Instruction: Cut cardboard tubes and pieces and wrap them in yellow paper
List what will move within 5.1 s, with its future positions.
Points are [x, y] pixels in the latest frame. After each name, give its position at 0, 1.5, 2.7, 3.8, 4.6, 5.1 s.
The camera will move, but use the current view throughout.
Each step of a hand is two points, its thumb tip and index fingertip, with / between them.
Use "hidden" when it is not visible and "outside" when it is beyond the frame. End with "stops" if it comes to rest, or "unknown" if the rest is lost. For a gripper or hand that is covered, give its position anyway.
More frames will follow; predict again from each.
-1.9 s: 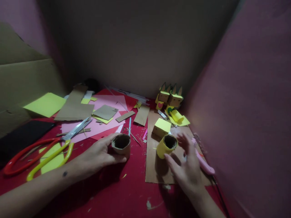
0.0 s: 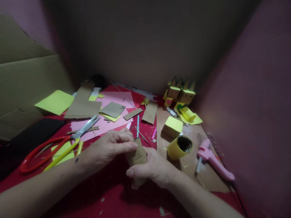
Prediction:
brown cardboard tube: [137, 162] [133, 145] stops
yellow-wrapped tube: [180, 148] [182, 146] [165, 109] stops
cardboard cube with yellow top: [173, 128] [173, 128] [172, 127] [171, 96] stops
left hand: [139, 144]/[134, 157] [137, 138]/[131, 133] [136, 137]/[131, 129] stops
right hand: [123, 177]/[128, 164] [181, 146]/[187, 130] [166, 116]/[171, 108] [171, 97]/[166, 88] [172, 98]/[177, 79] [167, 100]/[178, 83]

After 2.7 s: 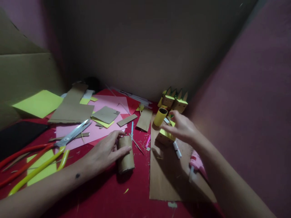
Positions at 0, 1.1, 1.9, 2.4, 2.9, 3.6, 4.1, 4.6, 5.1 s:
brown cardboard tube: [126, 154] [125, 154] [125, 154] [125, 154] [125, 155] [143, 163] [135, 163] [135, 164] hidden
cardboard cube with yellow top: [166, 134] [166, 104] [166, 104] [167, 104] [173, 100] [160, 136] [149, 148] stops
left hand: [130, 145]/[125, 136] [130, 146]/[126, 136] [131, 145]/[126, 136] [131, 145]/[126, 136] [131, 156]/[127, 134] [130, 167]/[141, 148] [138, 169]/[141, 156] [137, 171]/[143, 154] [139, 173]/[144, 151]
right hand: [161, 124]/[166, 116] [166, 106]/[162, 96] [167, 107]/[172, 89] [163, 109]/[173, 93] [169, 105]/[175, 97] [154, 149]/[163, 127] [143, 165]/[154, 132] [137, 170]/[148, 138] [141, 168]/[150, 135]

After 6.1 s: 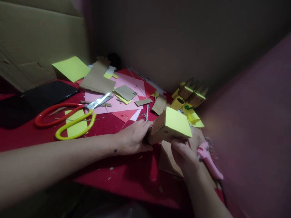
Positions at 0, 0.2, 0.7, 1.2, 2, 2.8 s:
brown cardboard tube: hidden hidden [151, 121] [151, 123] [160, 132] [161, 131]
cardboard cube with yellow top: [171, 127] [173, 126] [183, 123] [179, 126] stops
left hand: [150, 147]/[157, 130] [150, 147]/[154, 134] [155, 136]/[152, 125] [155, 138]/[153, 128] [158, 149]/[159, 137] [159, 144]/[154, 140]
right hand: [169, 138]/[168, 117] [171, 134]/[174, 115] [177, 128]/[181, 120] [180, 129]/[192, 113] [163, 126]/[160, 121] [159, 129]/[157, 123]

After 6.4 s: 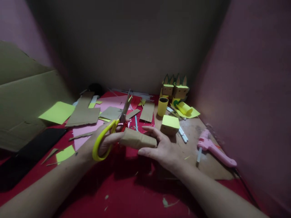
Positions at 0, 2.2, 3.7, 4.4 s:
brown cardboard tube: [138, 140] [136, 157] [140, 146] [136, 145]
red and yellow scissors: [117, 123] [95, 134] [94, 131] [94, 131]
left hand: [129, 138]/[127, 131] [100, 137]/[99, 133] [121, 125]/[119, 131] [130, 143]/[131, 144]
right hand: [134, 154]/[140, 130] [142, 158]/[129, 142] [144, 146]/[137, 137] [150, 148]/[137, 138]

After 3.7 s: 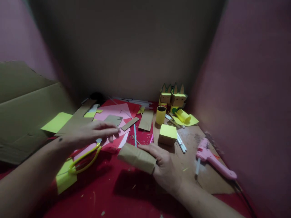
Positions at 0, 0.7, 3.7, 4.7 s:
brown cardboard tube: [137, 159] [134, 158] [134, 162] [136, 169]
curled yellow paper strip: [183, 116] [183, 116] [142, 141] [145, 141]
left hand: [119, 137]/[118, 142] [128, 156]/[129, 156] [136, 162]/[144, 149] [138, 168]/[147, 155]
right hand: [142, 159]/[135, 149] [147, 161]/[135, 151] [147, 139]/[143, 139] [151, 136]/[147, 135]

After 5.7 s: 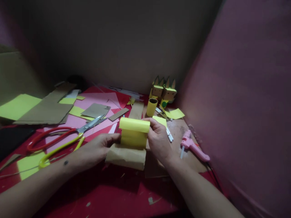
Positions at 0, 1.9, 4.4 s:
brown cardboard tube: [126, 157] hidden [119, 142]
curled yellow paper strip: [134, 131] hidden [121, 123]
flat yellow paper strip: [176, 114] [176, 114] [135, 120]
right hand: [143, 127]/[137, 125] [162, 110]/[164, 115] [148, 145]/[139, 145]

